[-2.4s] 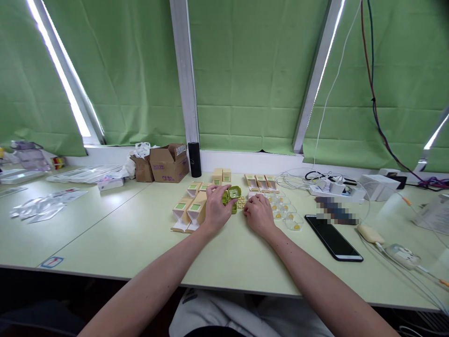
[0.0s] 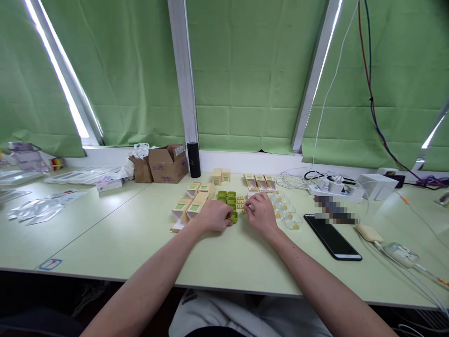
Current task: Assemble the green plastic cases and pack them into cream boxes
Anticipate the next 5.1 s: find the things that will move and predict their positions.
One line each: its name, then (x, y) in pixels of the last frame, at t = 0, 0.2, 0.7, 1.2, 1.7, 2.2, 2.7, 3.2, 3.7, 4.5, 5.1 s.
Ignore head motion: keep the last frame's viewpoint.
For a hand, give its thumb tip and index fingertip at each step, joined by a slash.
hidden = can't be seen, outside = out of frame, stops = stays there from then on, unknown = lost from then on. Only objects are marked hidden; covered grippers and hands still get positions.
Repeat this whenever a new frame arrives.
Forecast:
cream box with green label: (226, 175) (226, 175) (226, 175) (226, 175) (226, 175) (226, 175) (226, 175) (226, 175) (229, 177) (246, 207) (250, 224)
left hand: (230, 223)/(227, 222) (230, 223)/(227, 221) (231, 221)/(227, 220) (232, 221)/(227, 220) (230, 202)/(226, 205) (221, 183)/(223, 180) (223, 180)/(223, 172) (223, 183)/(225, 171) (229, 180)/(230, 173) (241, 203)/(237, 196) (232, 210)/(240, 202)
right hand: (247, 206)/(245, 209) (247, 206)/(245, 209) (247, 207)/(245, 210) (246, 207)/(245, 210) (247, 206)/(245, 210) (244, 208)/(243, 210) (240, 214)/(239, 216) (241, 214)/(240, 217) (241, 213)/(240, 217) (265, 191)/(260, 191) (264, 214)/(251, 200)

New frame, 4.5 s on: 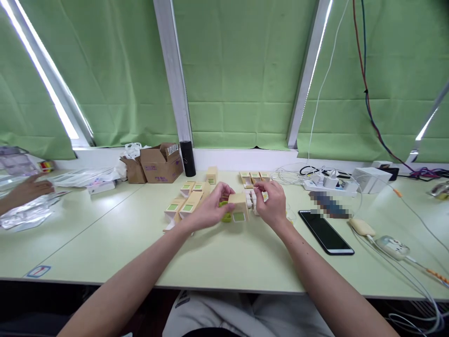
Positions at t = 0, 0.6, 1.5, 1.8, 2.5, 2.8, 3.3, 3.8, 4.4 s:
cream box with green label: (238, 207) (242, 224) (242, 224) (244, 223) (244, 223) (244, 216) (237, 211) (233, 207) (234, 208)
left hand: (234, 203)/(230, 196) (226, 210)/(233, 201) (223, 221)/(232, 210) (233, 226)/(236, 208) (243, 233)/(237, 216) (242, 228)/(237, 209) (232, 217)/(234, 211) stops
right hand: (258, 189)/(253, 189) (257, 212)/(243, 199) (260, 221)/(246, 200) (257, 216)/(245, 198) (257, 206)/(249, 195) (258, 203)/(253, 193) (249, 212)/(248, 199) (243, 218)/(240, 201) (243, 219)/(238, 201)

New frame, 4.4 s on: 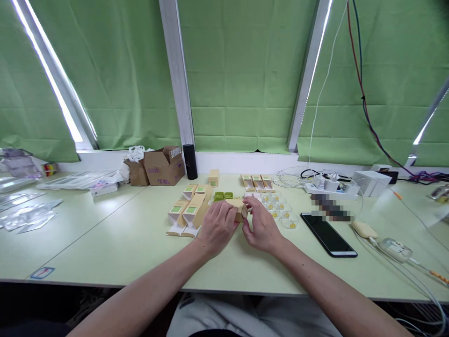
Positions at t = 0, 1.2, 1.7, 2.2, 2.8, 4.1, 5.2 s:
cream box with green label: (237, 210) (234, 211) (227, 208) (232, 207) (232, 207) (227, 206) (228, 208)
left hand: (235, 217)/(238, 213) (233, 218)/(234, 208) (231, 213)/(229, 199) (231, 214)/(236, 202) (228, 215)/(232, 194) (227, 216)/(235, 195) (227, 214)/(237, 195)
right hand: (246, 220)/(242, 202) (243, 214)/(238, 196) (247, 201)/(250, 188) (254, 206)/(239, 201) (254, 210)/(239, 202) (242, 210)/(238, 205) (245, 204)/(245, 208)

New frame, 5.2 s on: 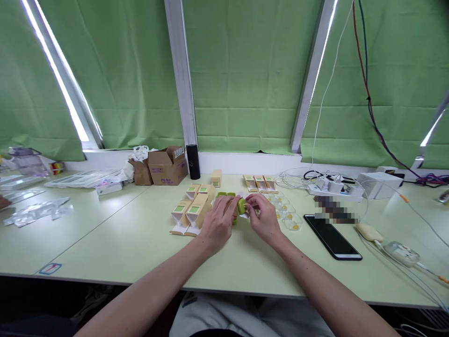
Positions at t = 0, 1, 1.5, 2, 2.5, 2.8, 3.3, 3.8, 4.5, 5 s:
cream box with green label: (232, 208) (232, 206) (226, 200) (225, 200) (224, 199) (224, 199) (224, 198) (224, 199) (233, 197) (240, 194)
green case top with loop: (241, 206) (242, 220) (256, 228) (258, 234) (249, 213) (249, 215) (248, 222) stops
left hand: (230, 214)/(241, 195) (228, 211)/(241, 196) (222, 207)/(227, 188) (223, 206)/(223, 187) (223, 205)/(222, 186) (223, 205)/(222, 186) (224, 204)/(222, 185) (224, 197)/(220, 186) (227, 191)/(227, 189) (236, 201)/(234, 189)
right hand: (248, 205)/(248, 208) (241, 210)/(244, 212) (252, 222)/(256, 223) (253, 228)/(255, 228) (248, 206)/(248, 209) (247, 209)/(246, 213) (245, 217)/(247, 220) (244, 221)/(245, 222) (239, 202)/(233, 199) (245, 198)/(240, 196)

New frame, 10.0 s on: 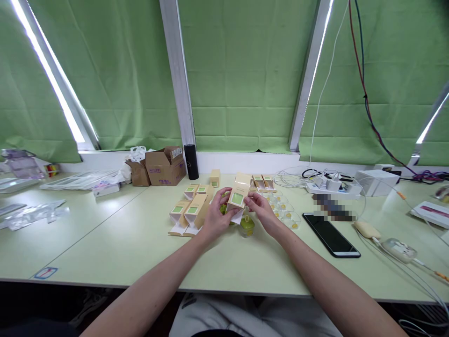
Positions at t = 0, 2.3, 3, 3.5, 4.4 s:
cream box with green label: (239, 194) (239, 199) (242, 200) (238, 191) (233, 177)
right hand: (244, 197)/(242, 198) (244, 197)/(242, 198) (251, 196)/(253, 194) (251, 195)/(252, 195) (253, 192)/(253, 196)

